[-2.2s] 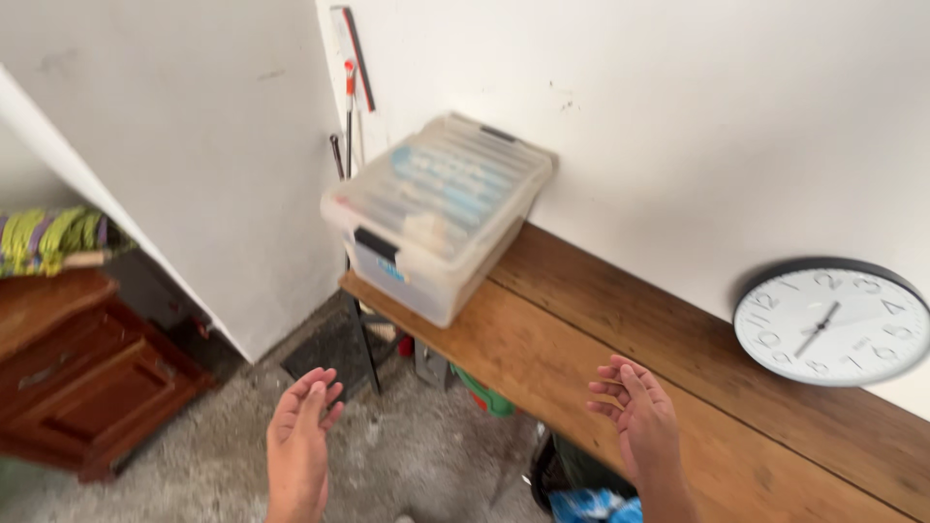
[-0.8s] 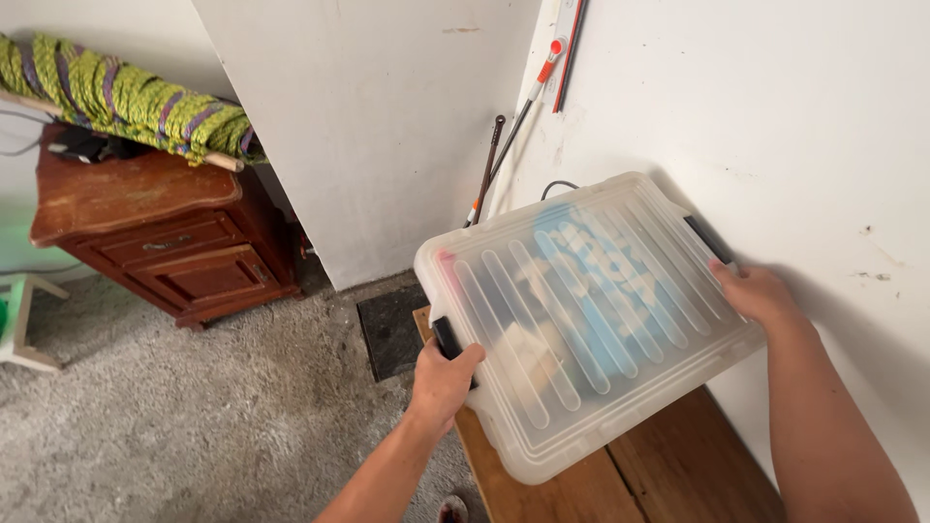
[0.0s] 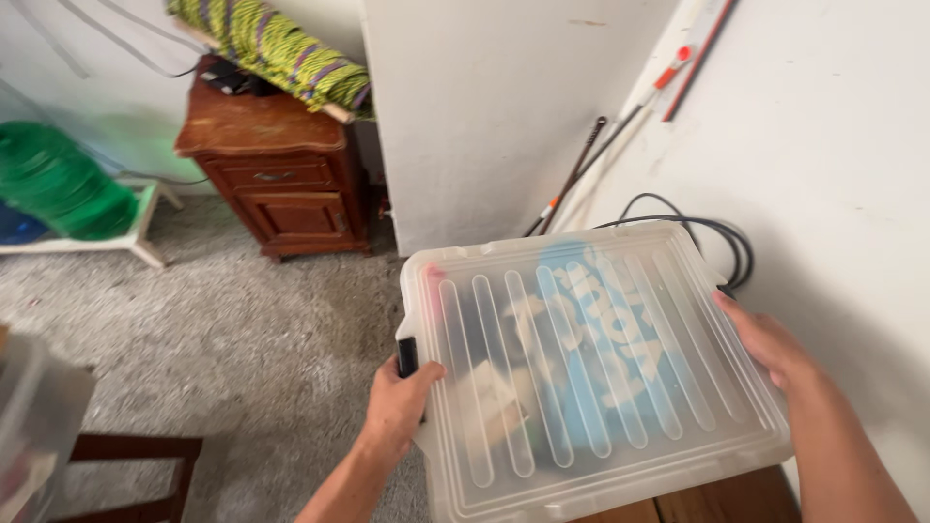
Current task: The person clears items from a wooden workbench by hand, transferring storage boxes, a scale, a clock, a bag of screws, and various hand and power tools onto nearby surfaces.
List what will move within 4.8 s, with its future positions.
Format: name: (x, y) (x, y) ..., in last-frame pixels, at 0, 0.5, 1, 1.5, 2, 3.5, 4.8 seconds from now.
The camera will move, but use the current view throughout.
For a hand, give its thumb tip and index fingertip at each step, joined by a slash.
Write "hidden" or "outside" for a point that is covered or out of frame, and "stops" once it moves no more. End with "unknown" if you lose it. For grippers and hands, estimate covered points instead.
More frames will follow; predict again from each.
large clear storage box with black latches: (589, 370) (502, 400) outside outside outside outside outside
left hand: (438, 370)/(433, 365) (316, 466)/(325, 462) outside outside outside outside outside
right hand: (719, 296)/(731, 320) (625, 292)/(643, 322) (380, 385)/(415, 384) outside outside outside outside

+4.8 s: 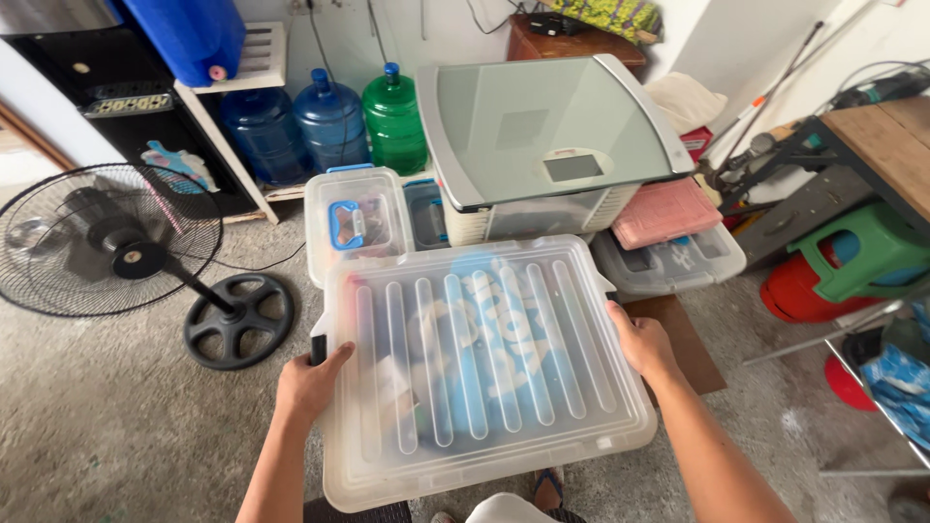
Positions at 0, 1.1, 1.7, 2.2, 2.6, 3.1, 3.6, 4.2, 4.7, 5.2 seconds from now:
large clear storage box with black latches: (477, 363) (463, 372) (426, 460) stops
left hand: (350, 350)/(334, 368) (417, 383)/(363, 343) (648, 475)/(611, 424) outside/(868, 496) outside outside outside outside outside outside
right hand: (610, 306)/(630, 348) (600, 348)/(610, 350) outside/(847, 511) outside outside outside outside outside outside outside

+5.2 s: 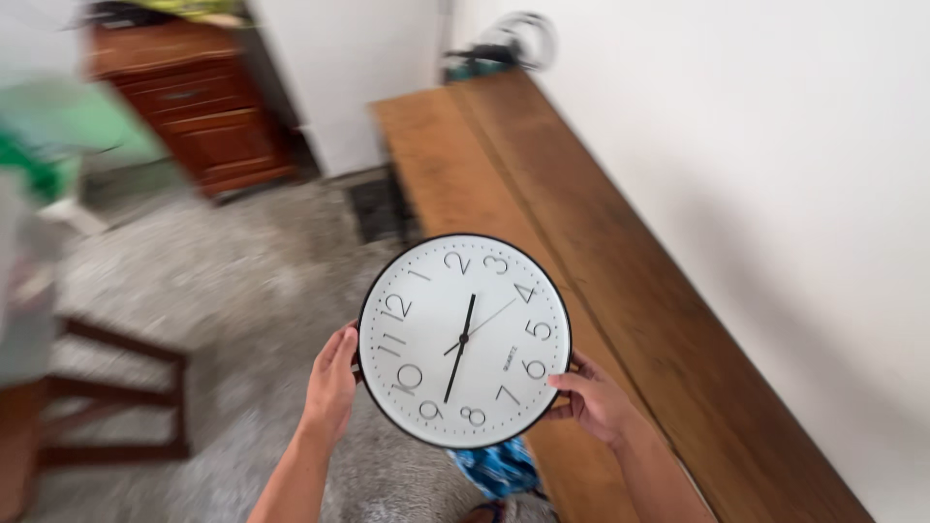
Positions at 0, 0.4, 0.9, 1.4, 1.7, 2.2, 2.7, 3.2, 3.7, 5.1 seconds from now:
round white wall clock with black rim: (464, 340) (253, 394) outside outside outside outside outside outside stops
left hand: (347, 330)/(367, 324) (111, 454)/(129, 432) outside outside outside outside outside outside outside outside
right hand: (552, 376)/(543, 350) (360, 377)/(354, 355) (19, 502)/(42, 489) outside outside outside outside outside outside outside

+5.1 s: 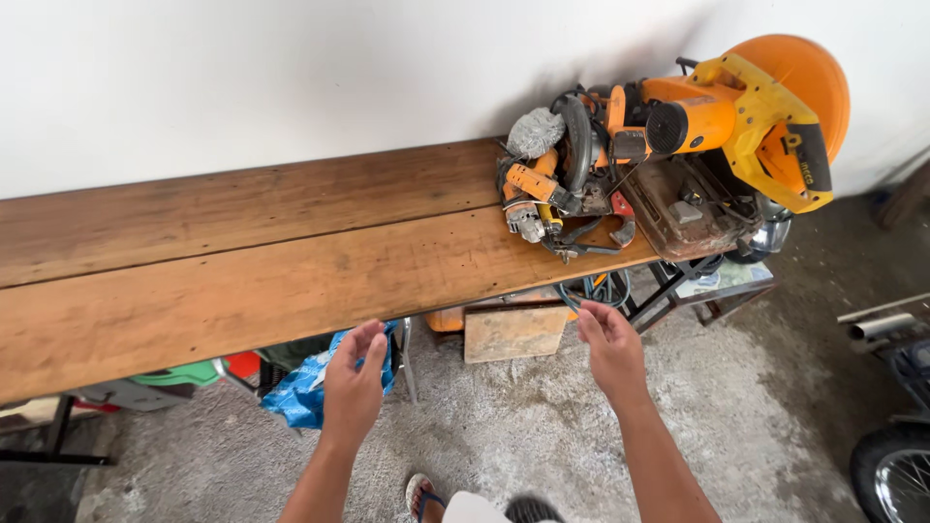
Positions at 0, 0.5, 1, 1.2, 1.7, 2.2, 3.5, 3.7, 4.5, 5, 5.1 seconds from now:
clear plastic bag of screws: (535, 132) (535, 132) (524, 140) (525, 142) (521, 114) (438, 170) outside outside outside outside outside
left hand: (380, 340)/(380, 327) (424, 258)/(424, 255) (449, 227)/(451, 227) (455, 217)/(459, 219) (479, 166)/(482, 175) (434, 184)/(426, 184) outside outside outside outside outside
right hand: (584, 313)/(580, 306) (549, 176)/(572, 163) (537, 146)/(546, 142) (542, 134)/(545, 132) (547, 96)/(545, 99) (447, 128)/(444, 135) outside outside outside outside outside

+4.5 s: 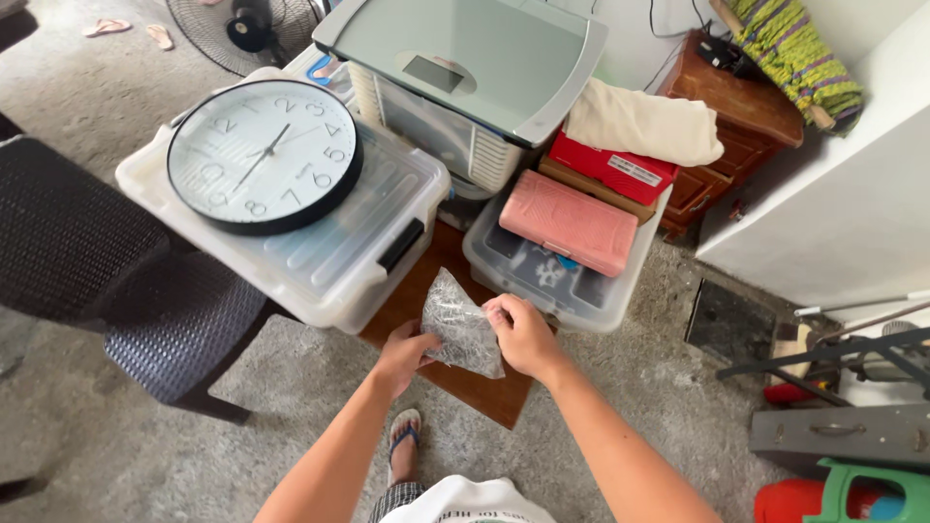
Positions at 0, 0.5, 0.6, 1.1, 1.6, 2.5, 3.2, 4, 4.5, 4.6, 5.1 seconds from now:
clear plastic bag of screws: (461, 327) (427, 263) (429, 260) (418, 251) stops
left hand: (438, 340)/(440, 323) (417, 287)/(409, 272) (422, 285)/(412, 262) (422, 281)/(409, 275) (465, 316)/(463, 323) outside outside outside outside outside outside
right hand: (491, 311)/(490, 313) (449, 268)/(450, 264) (452, 271)/(454, 268) (489, 296)/(487, 293) (559, 378)/(556, 370) outside outside outside outside outside outside

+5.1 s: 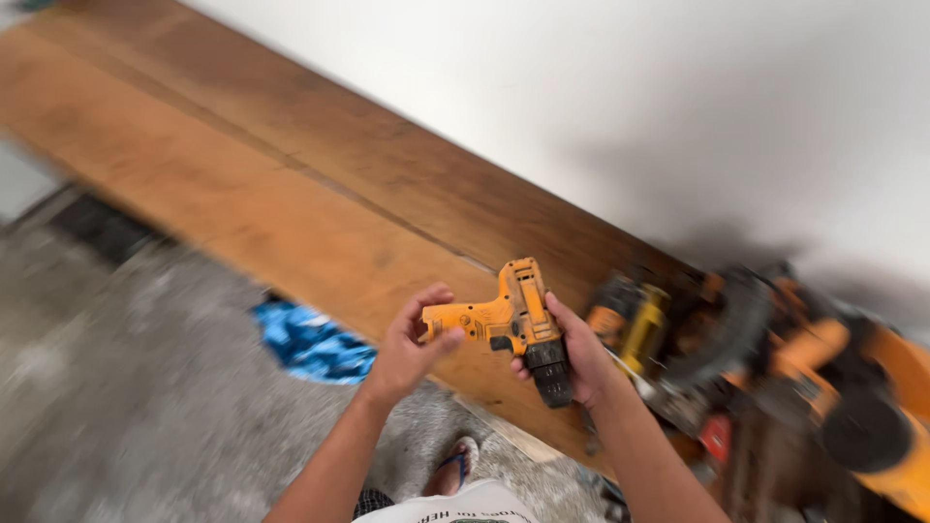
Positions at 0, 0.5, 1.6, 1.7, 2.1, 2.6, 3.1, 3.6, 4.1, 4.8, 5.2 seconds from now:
orange cordless drill: (511, 320) (130, 498) outside outside outside outside outside outside hidden hidden hidden
left hand: (455, 328)/(437, 283) outside/(81, 506) outside outside outside outside outside outside outside (377, 382)/(386, 388) (403, 323)/(409, 334)
right hand: (554, 295)/(517, 324) (216, 400)/(192, 448) outside outside outside outside outside outside outside (529, 469)/(528, 463) (569, 357)/(638, 366)

